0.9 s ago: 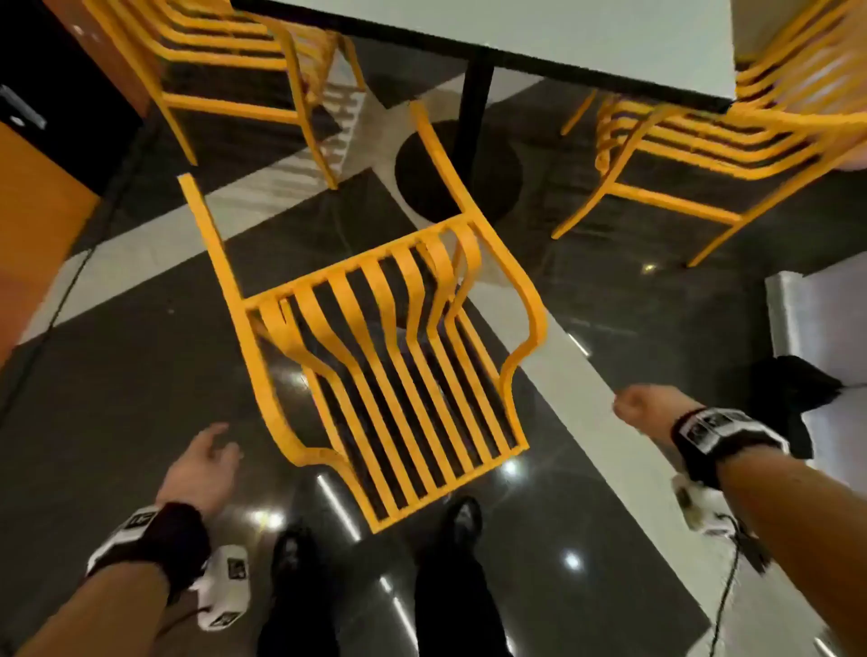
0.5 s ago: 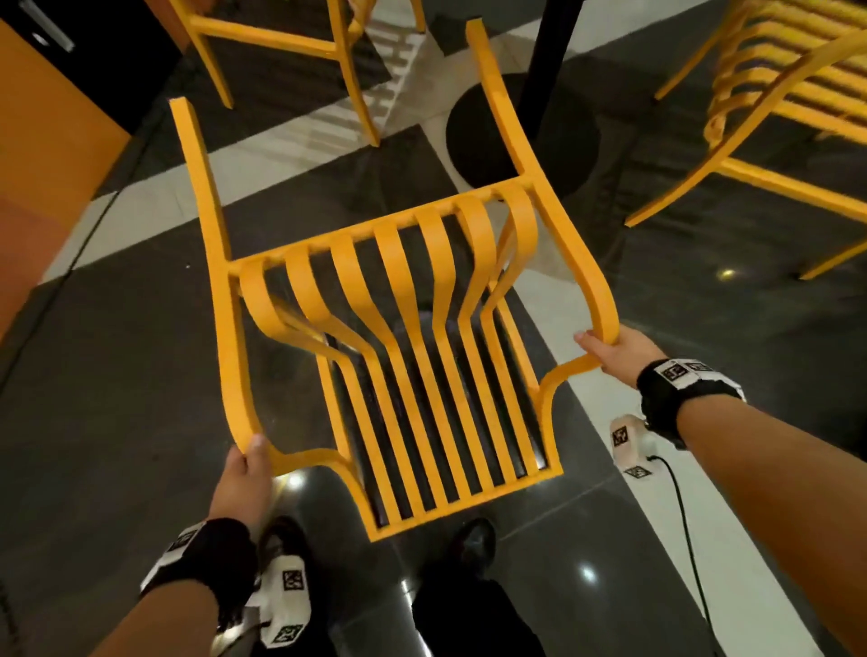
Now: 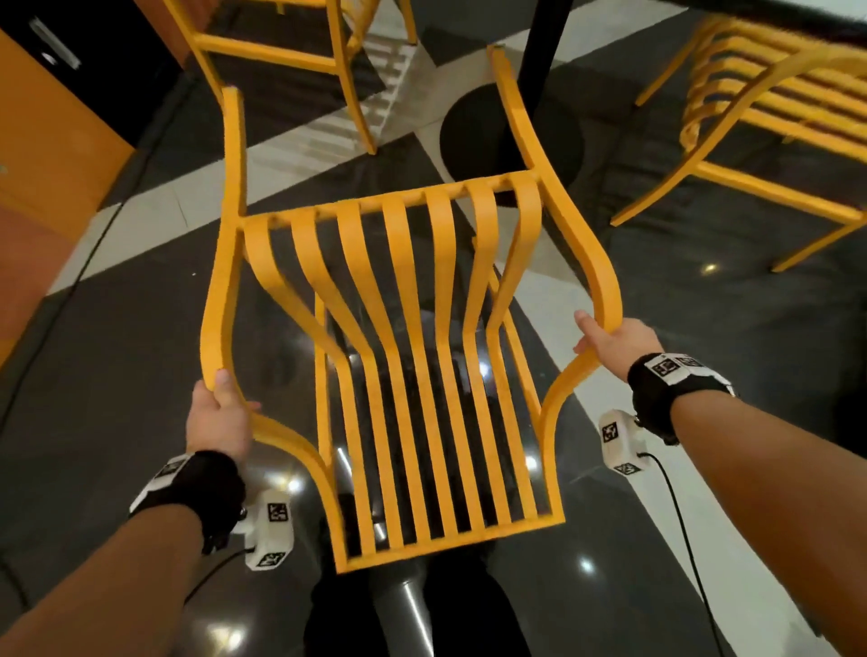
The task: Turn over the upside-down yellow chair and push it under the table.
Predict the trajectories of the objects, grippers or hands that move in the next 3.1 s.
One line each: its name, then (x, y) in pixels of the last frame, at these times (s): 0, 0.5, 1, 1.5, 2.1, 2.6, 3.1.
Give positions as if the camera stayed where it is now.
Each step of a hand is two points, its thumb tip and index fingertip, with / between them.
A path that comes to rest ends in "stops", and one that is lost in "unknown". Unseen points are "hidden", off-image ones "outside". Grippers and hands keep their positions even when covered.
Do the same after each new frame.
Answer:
yellow slatted armchair: (410, 345) (400, 367) (381, 384) (380, 379) (363, 319) (381, 231) (447, 147)
left hand: (223, 368)/(231, 381) (174, 259)/(175, 300) (216, 423)/(210, 404) (286, 567)/(264, 549) (287, 482)/(280, 434) (184, 281)/(220, 256) (275, 147)/(296, 153)
right hand: (580, 309)/(577, 351) (574, 370)/(571, 402) (600, 345)/(597, 353) (605, 302)/(599, 311) outside/(478, 568) (480, 445)/(508, 408) (606, 266)/(583, 277)

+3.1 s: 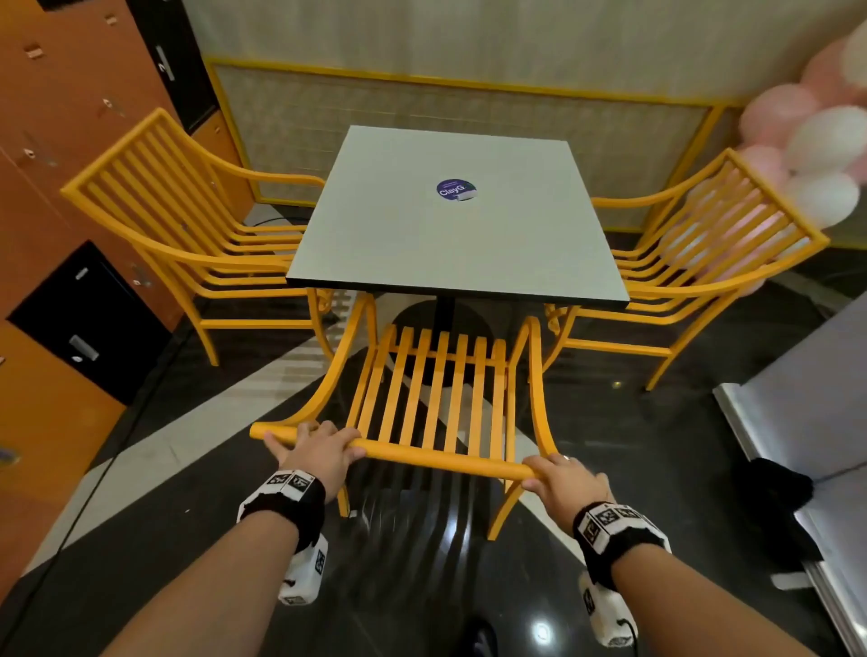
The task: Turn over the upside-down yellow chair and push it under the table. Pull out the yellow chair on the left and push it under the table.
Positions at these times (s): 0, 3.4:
yellow slatted armchair: (431, 406) (280, 234)

